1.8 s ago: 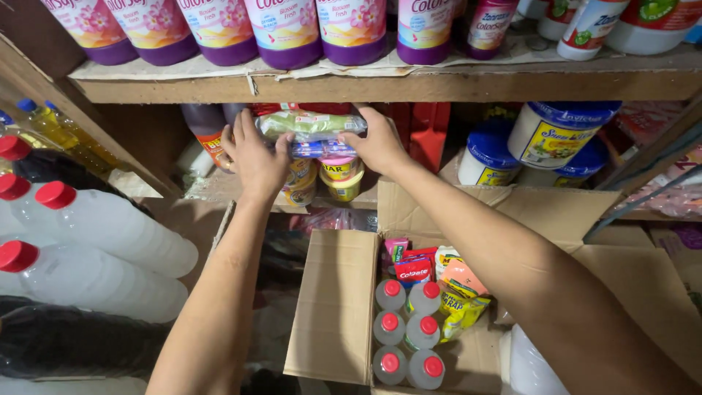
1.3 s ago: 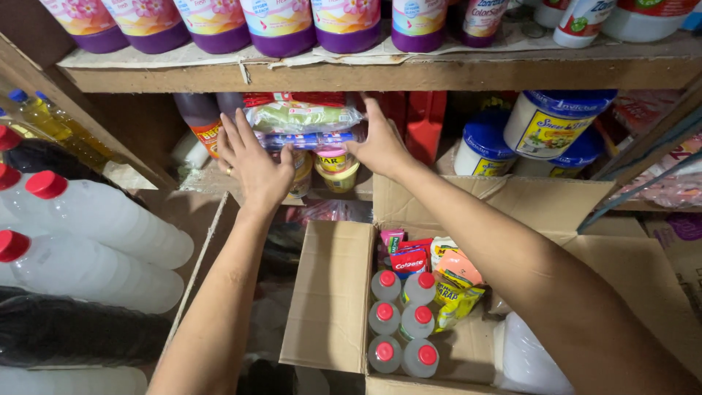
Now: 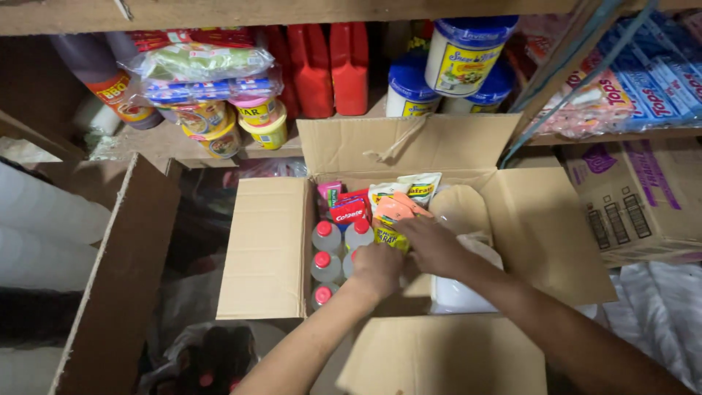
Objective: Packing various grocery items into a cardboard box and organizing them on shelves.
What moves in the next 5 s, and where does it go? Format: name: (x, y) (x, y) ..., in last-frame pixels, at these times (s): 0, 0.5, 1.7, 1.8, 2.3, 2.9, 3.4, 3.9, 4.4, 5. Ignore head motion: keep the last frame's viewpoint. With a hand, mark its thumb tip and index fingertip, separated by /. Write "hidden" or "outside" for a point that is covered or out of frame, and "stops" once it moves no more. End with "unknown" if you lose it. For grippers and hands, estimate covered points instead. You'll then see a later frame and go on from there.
yellow Magic Sarap packet: (389, 237) (414, 266) (450, 239) (445, 260) (430, 304) (427, 252) (374, 75) (332, 91) (309, 100) (306, 97)
yellow Magic Sarap packet: hidden (400, 275) (371, 263) (368, 276) (383, 299) (394, 257) hidden hidden hidden hidden
left hand: (392, 274)/(390, 267) (397, 273)/(392, 244) (344, 254)/(367, 243) (355, 251)/(386, 238) (410, 264)/(437, 261) (432, 286)/(418, 234) (337, 98)/(340, 47) (287, 121)/(286, 116) (292, 124)/(307, 126) (291, 138)/(301, 134)
right hand: (412, 255)/(396, 230) (418, 266)/(395, 251) (468, 212)/(448, 209) (463, 231)/(452, 232) (436, 281)/(434, 271) (433, 247)/(431, 215) (374, 92)/(373, 67) (339, 97)/(339, 88) (323, 113)/(330, 101) (331, 101)/(341, 90)

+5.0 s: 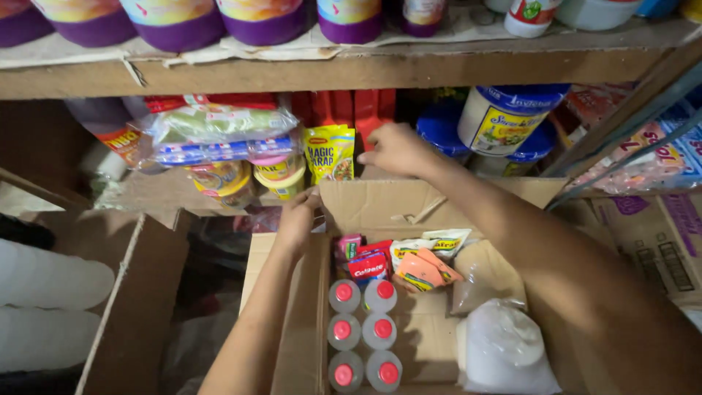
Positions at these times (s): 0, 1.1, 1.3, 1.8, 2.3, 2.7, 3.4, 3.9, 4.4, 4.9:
orange Mafran pouches: (426, 270) (427, 299) (451, 310) (503, 187) (424, 174) (385, 160) (377, 148) (375, 142) (374, 136) (380, 143)
left hand: (316, 195)/(326, 190) (398, 313)/(398, 303) (444, 335)/(431, 299) (404, 223)/(382, 180) (408, 239)/(395, 227) (403, 181)/(355, 184) (395, 166)/(370, 167) (393, 159)/(357, 174) (389, 157)/(351, 163) (397, 175)/(359, 170)
right hand: (362, 160)/(372, 148) (447, 298)/(447, 287) (468, 296)/(474, 287) (571, 165)/(555, 154) (452, 144)/(462, 148) (396, 138)/(409, 138) (384, 134)/(393, 120) (383, 125)/(391, 109) (385, 132)/(402, 98) (397, 143)/(405, 111)

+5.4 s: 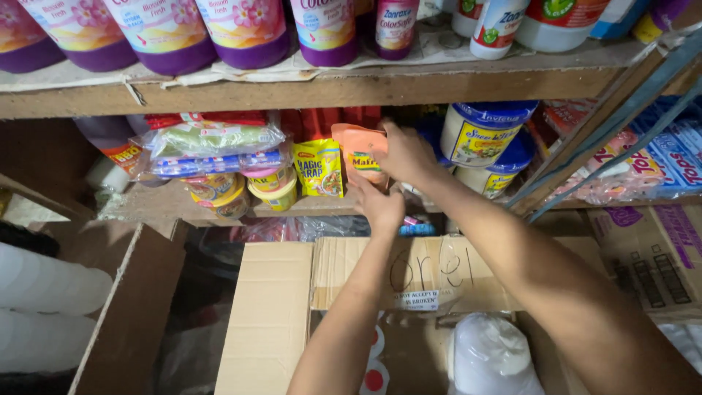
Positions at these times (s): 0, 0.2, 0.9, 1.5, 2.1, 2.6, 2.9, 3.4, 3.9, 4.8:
orange Mafran pouches: (362, 157) (363, 156) (377, 139) stops
white Mafran pouch: (408, 284) (408, 284) (408, 284) (408, 284) (408, 284) (408, 284) (407, 307) (406, 343) (404, 305) (443, 342)
white Mafran pouch: (443, 286) (443, 286) (443, 286) (443, 286) (443, 286) (443, 286) (439, 297) (447, 304) (483, 322) (499, 318)
open cardboard box: (419, 327) (419, 327) (419, 327) (419, 327) (435, 348) (443, 350) (437, 343) stops
left hand: (396, 184)/(344, 171) (392, 187)/(341, 168) (390, 166)/(352, 142) (395, 184)/(358, 157) (424, 368)/(413, 356) (427, 258)/(416, 221) (417, 291)/(402, 246) (399, 343)/(392, 312) (404, 297)/(409, 293) (439, 320)/(441, 330)
right hand: (374, 156)/(382, 124) (372, 146)/(380, 130) (391, 155)/(396, 112) (440, 242)/(438, 221) (473, 357)/(465, 333) (454, 292)/(446, 264) (454, 290)/(447, 282) (461, 292)/(459, 289) (494, 304)/(495, 289) (511, 302)/(520, 303)

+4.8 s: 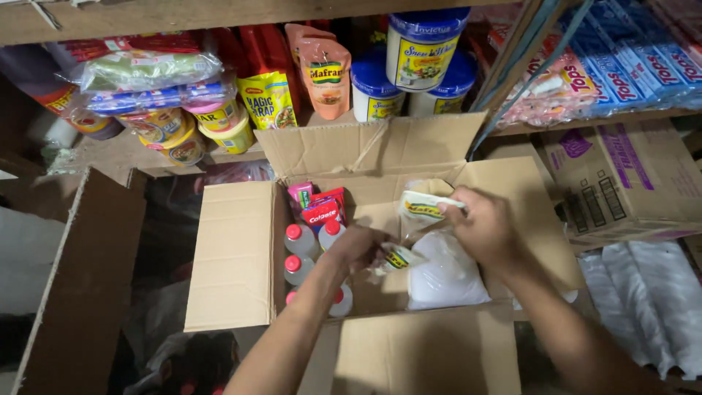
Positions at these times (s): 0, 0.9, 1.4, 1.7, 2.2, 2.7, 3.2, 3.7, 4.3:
white Mafran pouch: (396, 259) (406, 237) (352, 106) (317, 107) (303, 107) (303, 104) (301, 96) stops
white Mafran pouch: (424, 212) hidden hidden hidden (318, 73) (335, 95) (333, 86) (334, 89) (334, 92)
left hand: (391, 239)/(393, 248) (337, 146)/(334, 141) (334, 174)/(332, 173) (324, 159)/(322, 149) (317, 137)/(292, 123) (317, 127)/(288, 123) (317, 122)/(291, 118) (311, 144)/(293, 124) (308, 186)/(295, 175)
right hand: (441, 203)/(451, 205) (424, 207)/(429, 209) (369, 63)/(380, 52) (324, 76)/(336, 74) (320, 97)/(333, 68) (331, 139)/(342, 135) (337, 134)/(342, 118) (337, 136)/(340, 118) (339, 159)/(343, 151)

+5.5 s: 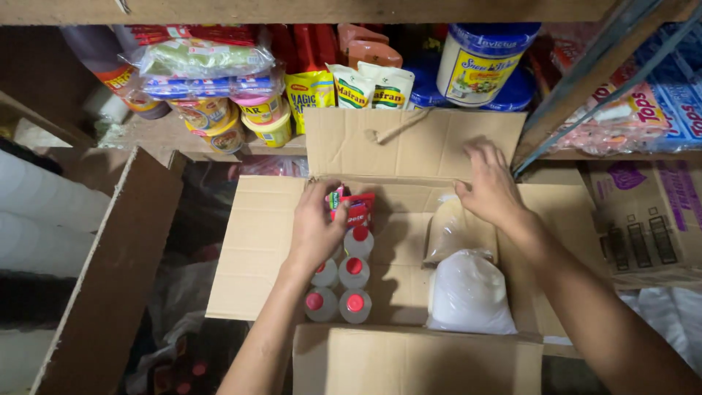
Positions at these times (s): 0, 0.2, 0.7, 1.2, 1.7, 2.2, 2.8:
red and blue Colgate sachets: (355, 212) (355, 212) (355, 212) (355, 212) (340, 193) (294, 284) (296, 313)
pink sachets: (336, 197) (336, 197) (336, 197) (336, 197) (331, 201) (326, 205) (328, 214)
left hand: (344, 202)/(338, 184) (337, 212)/(332, 197) (343, 231)/(340, 220) (324, 255)/(322, 245) (326, 238)/(329, 227) (290, 292)/(292, 271) (287, 320)/(288, 292)
right hand: (457, 184)/(464, 149) (458, 183)/(471, 142) (415, 205)/(416, 187) (357, 224)/(362, 201) (363, 200)/(369, 186) (338, 207)/(331, 191) (338, 207)/(339, 200)

